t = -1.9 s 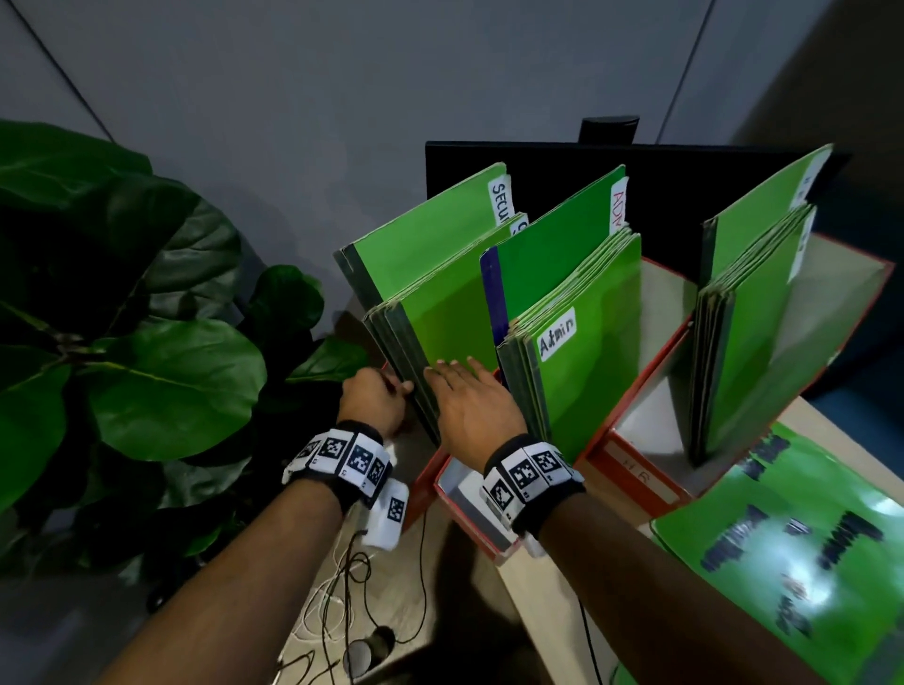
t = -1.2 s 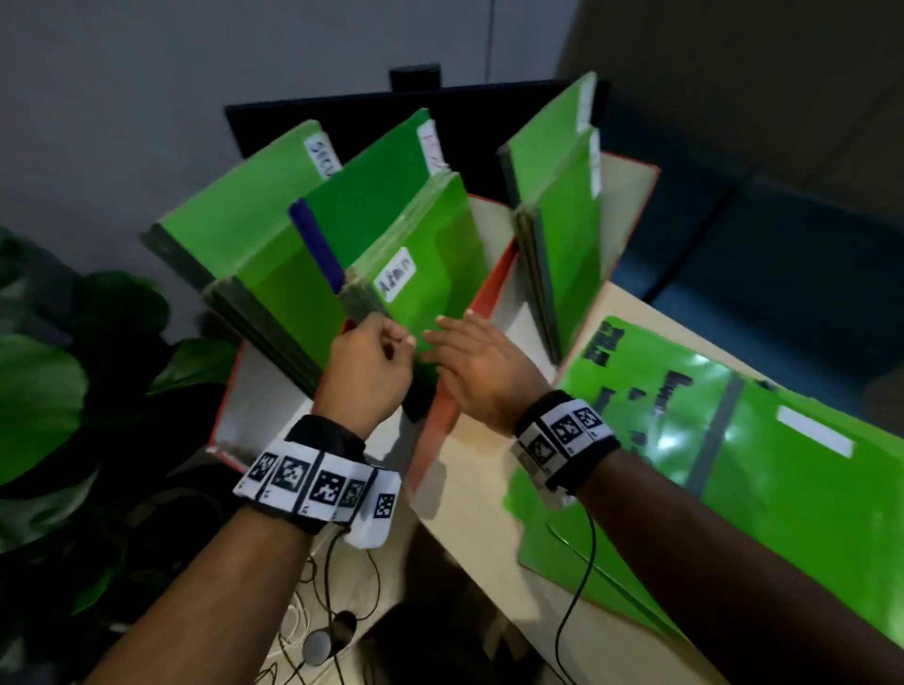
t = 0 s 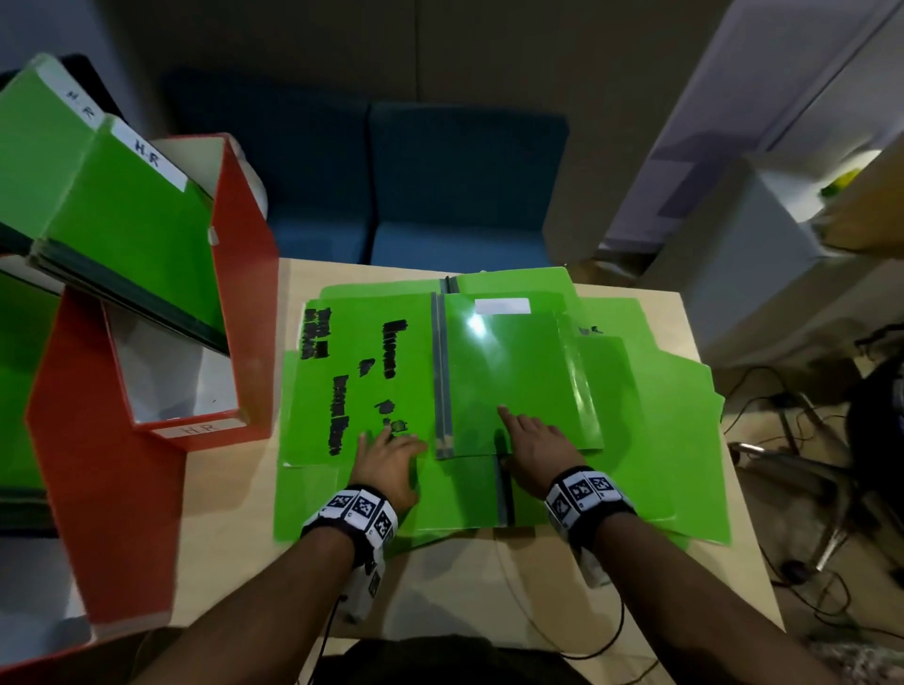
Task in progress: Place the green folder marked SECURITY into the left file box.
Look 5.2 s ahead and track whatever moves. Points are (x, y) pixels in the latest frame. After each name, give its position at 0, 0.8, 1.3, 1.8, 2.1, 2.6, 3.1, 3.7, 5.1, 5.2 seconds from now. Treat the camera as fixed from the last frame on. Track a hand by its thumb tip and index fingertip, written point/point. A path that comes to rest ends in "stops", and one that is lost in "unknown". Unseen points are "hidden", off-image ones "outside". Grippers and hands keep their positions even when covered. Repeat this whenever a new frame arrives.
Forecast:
green SECURITY folder with black scribbles inside: (442, 376) (469, 419) (477, 437) (489, 402) (494, 405) (505, 396) (492, 375) (425, 406) (468, 365) (452, 369)
left hand: (415, 494)/(425, 435) (439, 531)/(444, 450) (429, 557)/(455, 488) (429, 489)/(462, 458) (432, 482)/(458, 454) (417, 422)/(465, 402) (374, 351)/(425, 351) (444, 377)/(482, 348) (364, 378)/(337, 350) (359, 353)/(330, 327)
right hand: (506, 453)/(501, 401) (474, 528)/(475, 450) (483, 522)/(476, 482) (524, 470)/(507, 449) (522, 456)/(510, 440) (547, 415)/(535, 409) (574, 346)/(585, 331) (464, 404)/(465, 350) (581, 437)/(582, 384) (547, 449)/(546, 395)

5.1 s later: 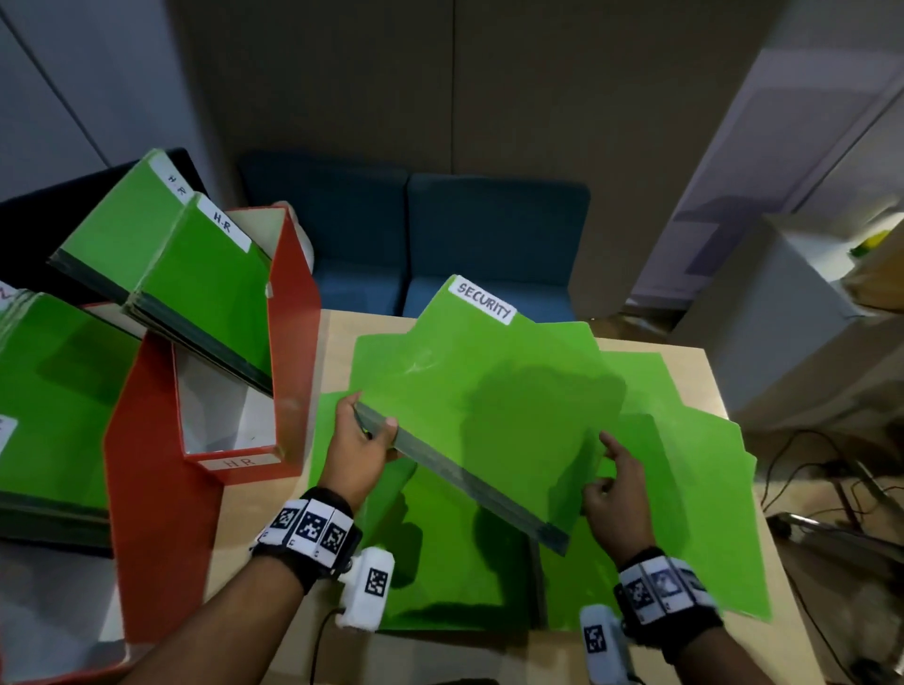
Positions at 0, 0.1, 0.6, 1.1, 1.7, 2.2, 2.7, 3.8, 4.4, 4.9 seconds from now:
green SECURITY folder with black scribbles inside: (487, 410) (471, 412) (409, 418) (84, 405) hidden hidden outside outside outside outside
left hand: (390, 419)/(368, 392) (388, 394)/(364, 370) (330, 394)/(309, 339) outside unknown
right hand: (600, 487)/(600, 434) (566, 499)/(564, 444) (482, 312)/(473, 312) (196, 239)/(206, 207) outside outside outside outside outside outside

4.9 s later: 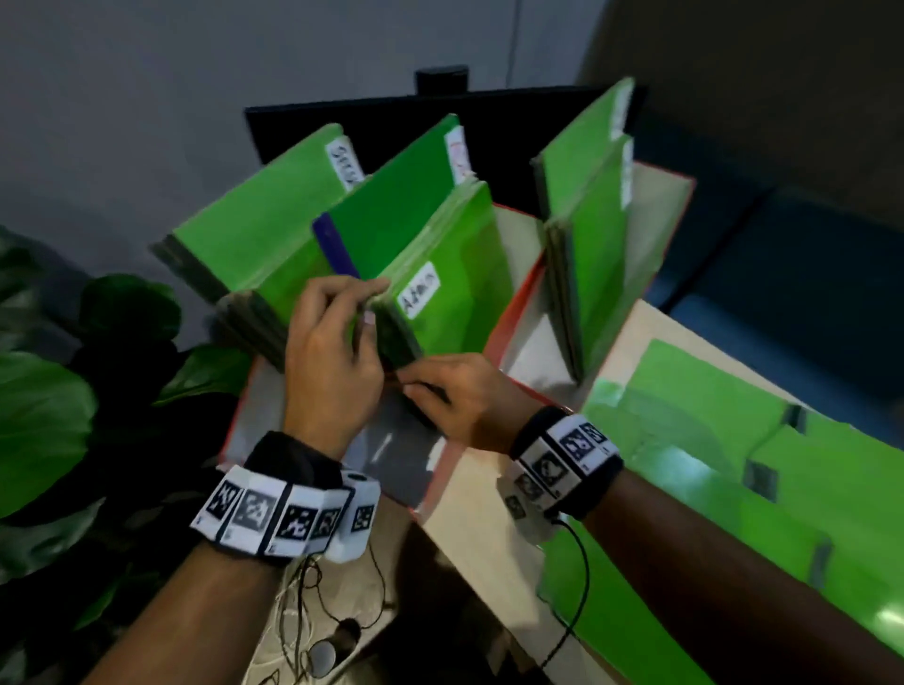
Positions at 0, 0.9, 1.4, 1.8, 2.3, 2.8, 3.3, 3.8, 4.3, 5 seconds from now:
green SECURITY folder, plain inside: (770, 636) outside outside outside outside outside outside outside outside outside
left hand: (366, 320)/(382, 284) outside/(688, 612) outside/(681, 620) outside/(699, 658) (723, 631)/(772, 634) outside outside (881, 644)/(901, 522) (856, 610)/(876, 586) (816, 541)/(870, 513)
right hand: (413, 389)/(404, 387) outside/(786, 642) outside outside outside outside outside outside outside outside

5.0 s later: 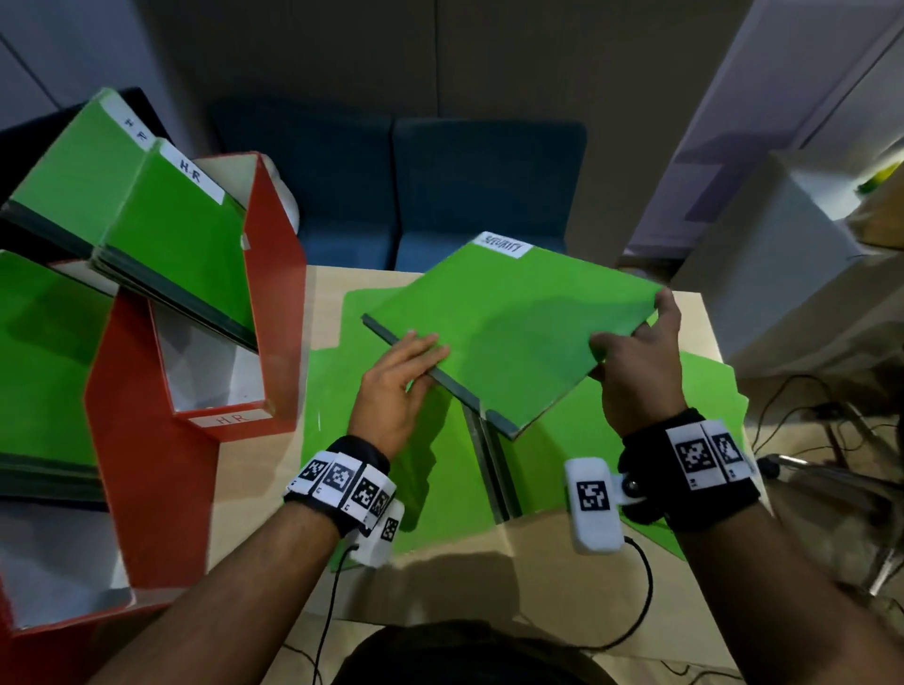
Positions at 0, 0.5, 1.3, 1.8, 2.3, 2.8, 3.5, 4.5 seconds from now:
green SECURITY folder, plain inside: (511, 328) (457, 330) (104, 294) outside hidden outside outside outside
left hand: (434, 380)/(441, 340) (360, 314)/(322, 269) outside unknown
right hand: (591, 341)/(655, 293) (548, 362)/(593, 341) (269, 247)/(294, 194) outside outside outside outside (287, 396)/(260, 393)

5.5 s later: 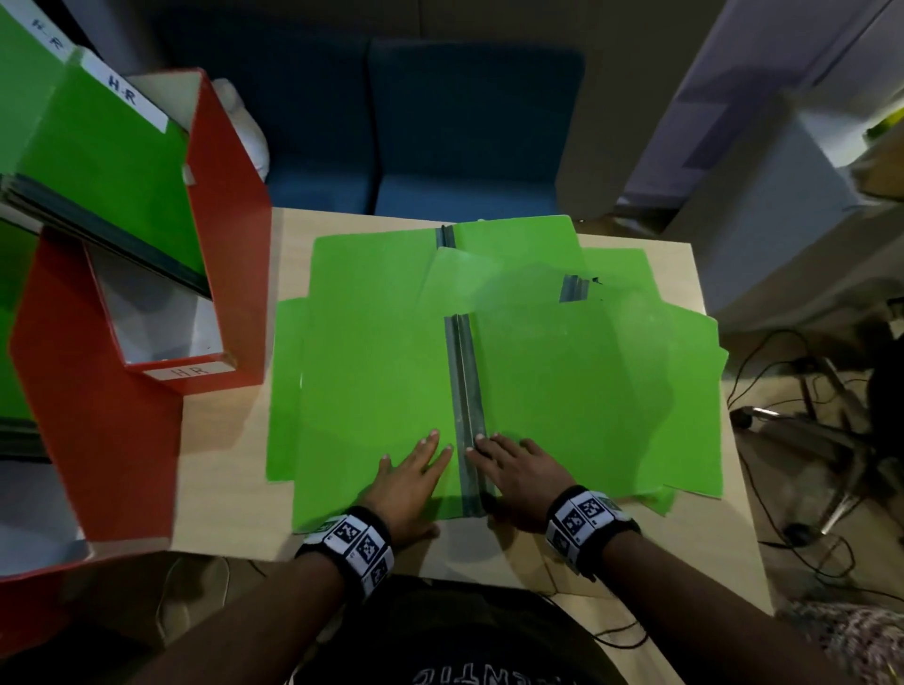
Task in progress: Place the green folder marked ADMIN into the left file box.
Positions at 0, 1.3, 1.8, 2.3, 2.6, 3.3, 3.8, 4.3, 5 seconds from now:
green ADMIN folder: (468, 412) (452, 429) (417, 405) (457, 370) (506, 350) (501, 366) (513, 359) (495, 325) (449, 221)
left hand: (437, 532)/(451, 446) (445, 571)/(448, 484) (443, 537)/(433, 452) (460, 447)/(476, 393) (458, 407)/(472, 349) (327, 216)/(348, 209) (345, 219)/(372, 217) (444, 224)/(459, 225) (417, 231)/(397, 177)
right hand: (483, 499)/(470, 442) (489, 551)/(480, 519) (482, 493)/(471, 479) (490, 413)/(479, 391) (536, 318)/(527, 304) (523, 284)/(537, 277) (600, 243)/(706, 182) (507, 230)/(598, 189) (528, 226)/(558, 128)

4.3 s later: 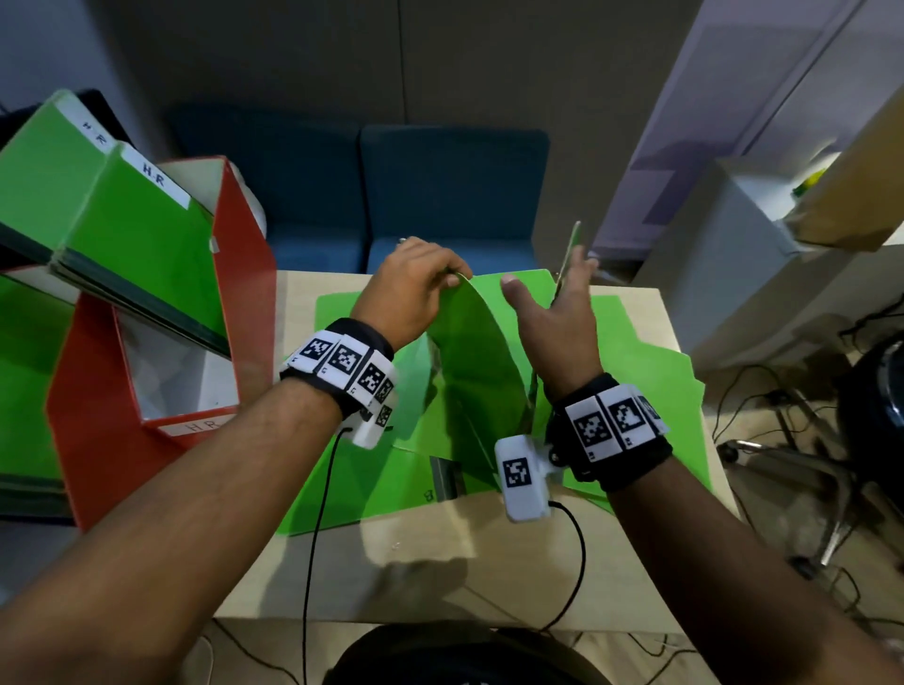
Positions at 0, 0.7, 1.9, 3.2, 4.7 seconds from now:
green ADMIN folder: (501, 360) (463, 280) outside outside hidden
left hand: (449, 278)/(462, 278) (425, 285)/(406, 241) outside outside (434, 527)/(429, 474)
right hand: (505, 281)/(577, 245) (525, 276)/(543, 201) (136, 321)/(152, 268) outside (524, 498)/(505, 457)

